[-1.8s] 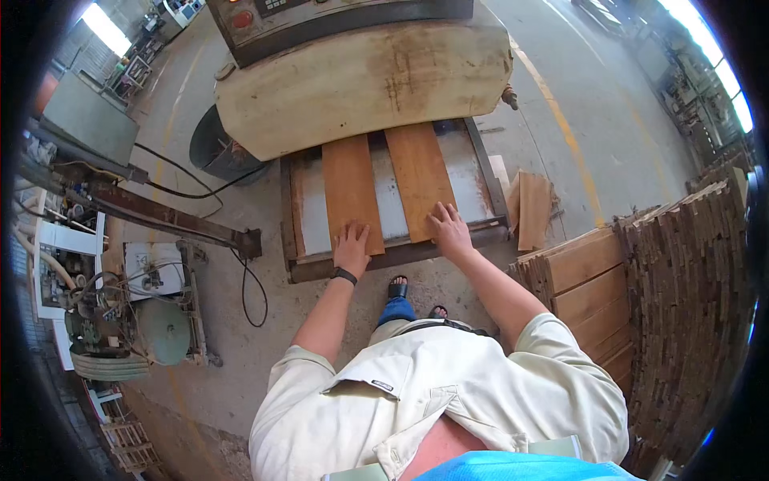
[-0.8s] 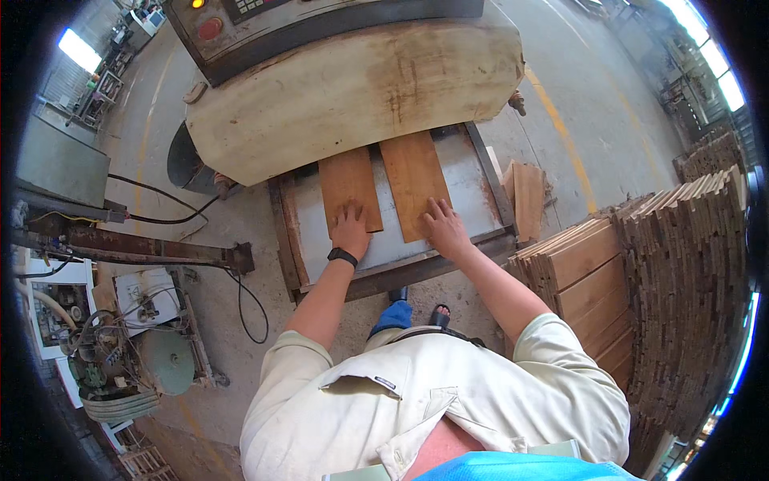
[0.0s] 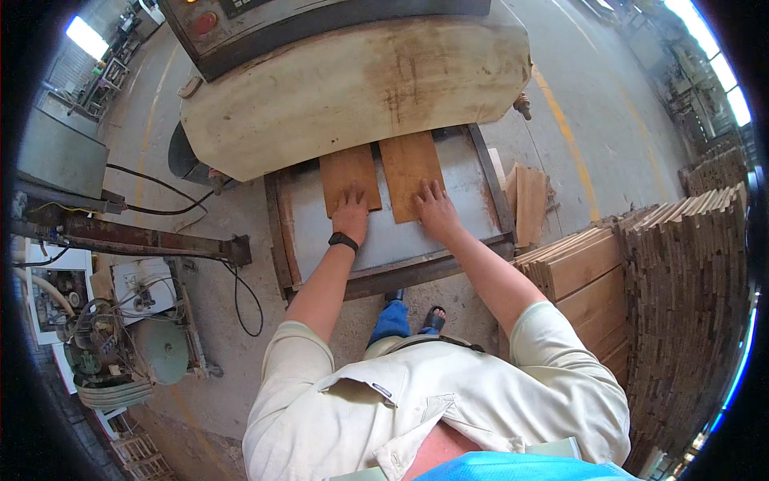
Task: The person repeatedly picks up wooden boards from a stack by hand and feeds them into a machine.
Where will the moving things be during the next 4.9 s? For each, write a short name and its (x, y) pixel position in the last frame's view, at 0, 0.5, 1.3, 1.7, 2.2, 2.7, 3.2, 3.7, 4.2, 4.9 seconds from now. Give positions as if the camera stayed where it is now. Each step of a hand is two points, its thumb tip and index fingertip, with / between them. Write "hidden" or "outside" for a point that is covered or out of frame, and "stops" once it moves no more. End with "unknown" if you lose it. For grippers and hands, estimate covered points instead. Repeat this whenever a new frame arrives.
wide brown wooden board: (350, 179) (349, 169) (343, 156) hidden hidden hidden hidden hidden hidden hidden
wide brown wooden board: (411, 174) (409, 164) (406, 148) (406, 148) hidden hidden hidden hidden hidden hidden
wide golden wooden board: hidden hidden hidden (598, 377) (598, 377) (598, 377) (598, 377) (598, 377) (601, 377) (619, 389)
wide knotted wooden board: hidden hidden hidden (596, 400) (596, 400) (596, 400) (596, 400) (596, 400) (599, 398) (613, 411)
left hand: (365, 211)/(364, 195) (363, 190)/(361, 174) (402, 241)/(404, 223) (465, 295)/(477, 284) (509, 405)/(522, 399) (528, 422)/(537, 418) (559, 404)/(561, 397) (559, 391)/(551, 388) (570, 388)/(559, 384) (596, 392)/(593, 393)
right hand: (424, 212)/(417, 194) (420, 194)/(412, 176) (451, 227)/(455, 208) (465, 373)/(473, 368) (417, 432)/(418, 432) (440, 434)/(439, 432) (481, 440)/(480, 438) (546, 424)/(542, 421) (569, 417)/(562, 413) (590, 425)/(587, 421)

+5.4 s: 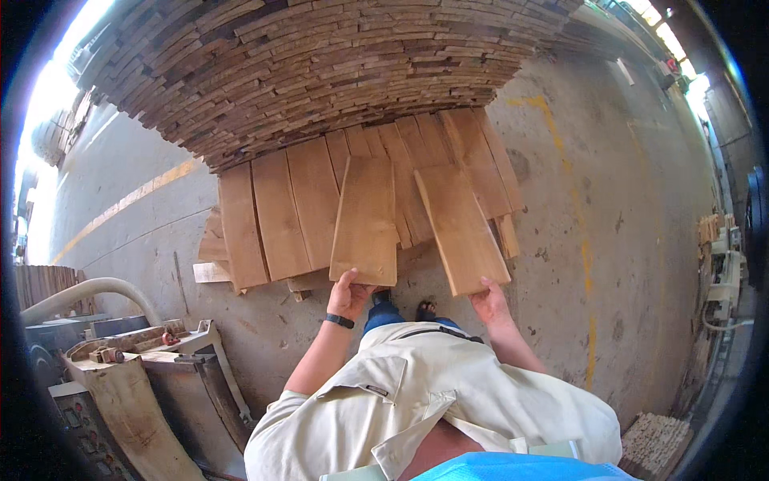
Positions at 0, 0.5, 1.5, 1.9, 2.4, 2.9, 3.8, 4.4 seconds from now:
wide golden wooden board: (365, 220) (327, 342) outside outside (219, 475) (204, 469) (192, 462) (190, 465)
wide knotted wooden board: (461, 228) (436, 287) (213, 440) (211, 450) (194, 439) (180, 431) (172, 428) (168, 430)
left hand: (355, 271)/(359, 261) (335, 379)/(333, 361) outside (277, 472)/(259, 471) (267, 456)/(245, 455) (235, 450)/(216, 448) (212, 444)/(198, 444) (245, 423)/(232, 413)
right hand: (482, 280)/(480, 270) (478, 318)/(474, 299) (263, 433)/(248, 417) (256, 429)/(239, 437) (242, 420)/(225, 426) (212, 416)/(198, 419) (198, 417)/(186, 413) (338, 374)/(337, 362)

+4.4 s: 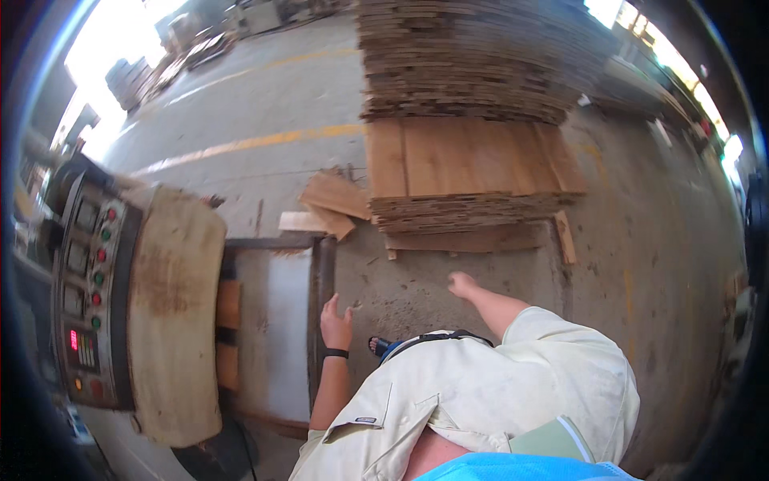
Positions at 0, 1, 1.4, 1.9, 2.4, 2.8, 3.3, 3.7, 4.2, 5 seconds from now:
wide rough-edged wooden board: (547, 156) (547, 156) (547, 156) (547, 156) (545, 156) (547, 155) (548, 151) (553, 139) (541, 147) (439, 231)
narrow wooden board: (567, 159) (567, 159) (567, 159) (567, 159) (566, 152) (560, 160) (569, 153) (576, 154) (585, 180) (536, 205)
left hand: (349, 310)/(336, 297) (530, 246)/(530, 234) (541, 197)/(539, 188) (542, 193)/(530, 191) (550, 196)/(534, 193) (550, 193)/(539, 204) (541, 184)/(539, 188) (542, 160)/(537, 163) (522, 167)/(519, 166) (439, 294)/(422, 288)
right hand: (449, 287)/(449, 277) (536, 340)/(536, 339) (557, 291)/(557, 291) (569, 209)/(574, 204) (570, 189)/(577, 186) (570, 195)/(567, 202) (575, 186)/(571, 189) (584, 192)/(580, 194) (586, 216)/(584, 218) (559, 244)/(553, 240)

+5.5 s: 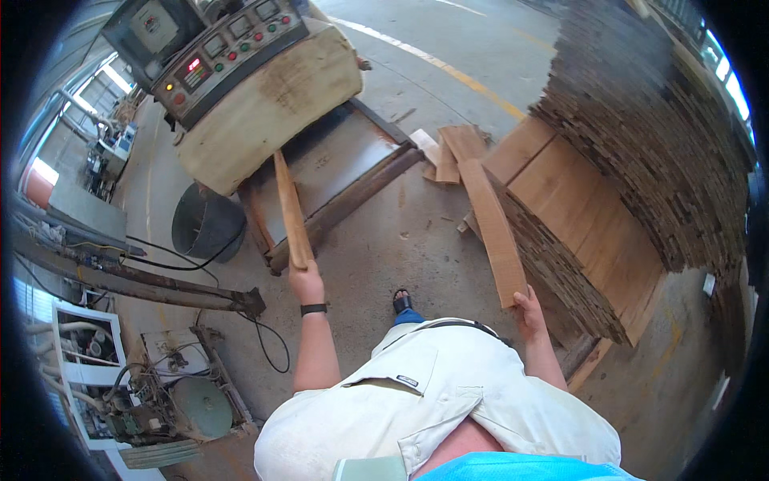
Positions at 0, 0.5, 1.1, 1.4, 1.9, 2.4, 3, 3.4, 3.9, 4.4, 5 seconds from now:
wide rough-edged wooden board: (292, 210) (282, 197) (288, 185) (287, 177) (282, 165) (284, 163) (282, 157) (282, 157) hidden hidden hidden
narrow wooden board: (493, 232) (359, 173) (340, 149) (326, 123) (326, 123) (326, 123) (326, 123) hidden hidden hidden hidden
left hand: (310, 261)/(295, 249) (317, 250)/(308, 225) (321, 245)/(316, 229) (318, 225)/(311, 208) (304, 200)/(299, 186) (299, 182)/(294, 170) (406, 186)/(410, 173) (452, 203)/(452, 196) (478, 188)/(472, 194) (492, 169)/(490, 181) (495, 162)/(495, 170)
right hand: (518, 295)/(519, 282) (397, 211)/(399, 206) (374, 180)/(376, 182) (361, 150)/(365, 147) (397, 179)/(398, 179) (425, 221)/(428, 221) (465, 321)/(465, 322) (508, 300)/(512, 299) (524, 243)/(521, 244) (527, 204)/(518, 218) (534, 204)/(528, 209)

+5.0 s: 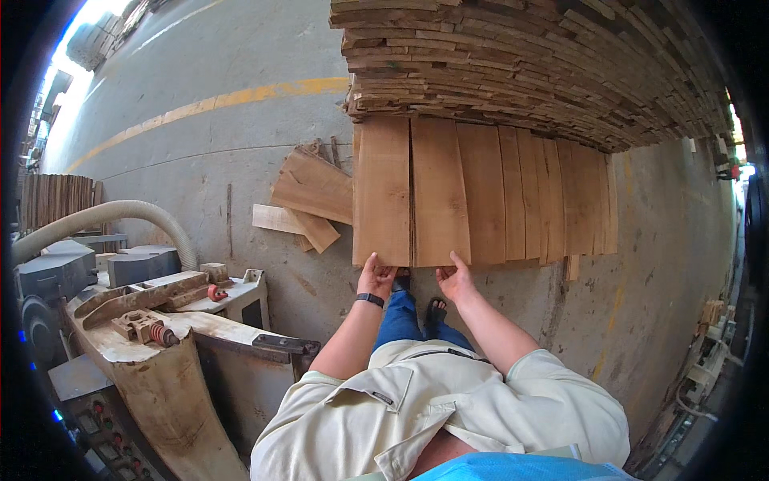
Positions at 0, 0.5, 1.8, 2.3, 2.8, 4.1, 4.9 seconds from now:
reddish-brown wooden board: (383, 192) (389, 211) outside (282, 464) (276, 466) (235, 458) (247, 461)
brown knotted wooden board: (440, 192) (468, 218) (321, 419) (274, 416) hidden (222, 410) (222, 410)
left hand: (375, 254)/(380, 254) (384, 264)/(382, 257) (342, 472)/(333, 465) (328, 454)/(328, 442) (316, 453)/(318, 439) (253, 438)/(253, 426) (377, 400)/(381, 392)
right hand: (452, 255)/(447, 257) (488, 266)/(484, 257) (381, 415)/(367, 402) (331, 413)/(330, 403) unknown

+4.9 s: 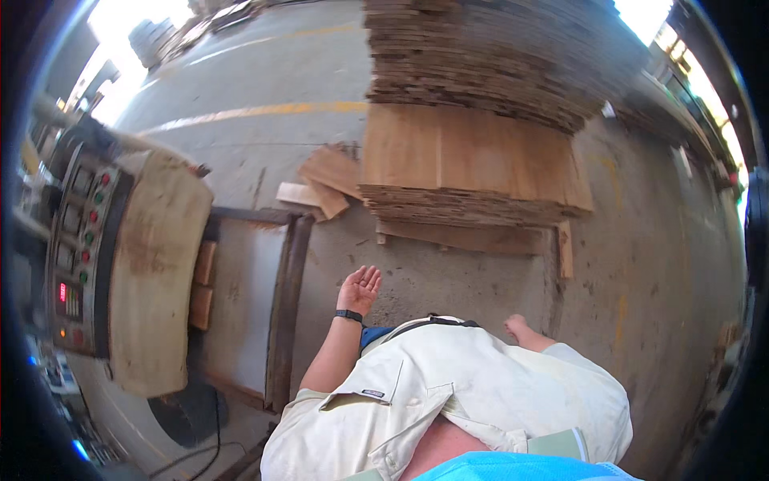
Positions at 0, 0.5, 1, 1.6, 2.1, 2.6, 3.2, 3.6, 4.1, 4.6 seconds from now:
wide tan wooden board: (458, 149) (458, 149) (458, 149) (460, 150) (464, 143) (463, 134) (448, 170) (397, 195) (273, 309) (245, 324)
cracked wooden board: (494, 154) (494, 154) (494, 154) (494, 152) (499, 144) (501, 141) (510, 183) (485, 185) (350, 226) (263, 260)
left hand: (359, 270)/(364, 268) (437, 236)/(440, 237) (448, 196)/(445, 208) (454, 185)/(453, 201) (454, 178)/(456, 184) (454, 159)/(454, 162) (442, 207)/(442, 205) (409, 253)/(401, 244) (318, 345)/(309, 339) (294, 349)/(295, 345)
right hand: (503, 324)/(503, 326) (502, 332)/(500, 335) (509, 231)/(504, 233) (504, 188)/(501, 200) (509, 181)/(505, 186) (507, 174)/(508, 176) (524, 224)/(522, 224) (519, 229)/(514, 222) (414, 240)/(406, 235) (316, 275)/(314, 275)

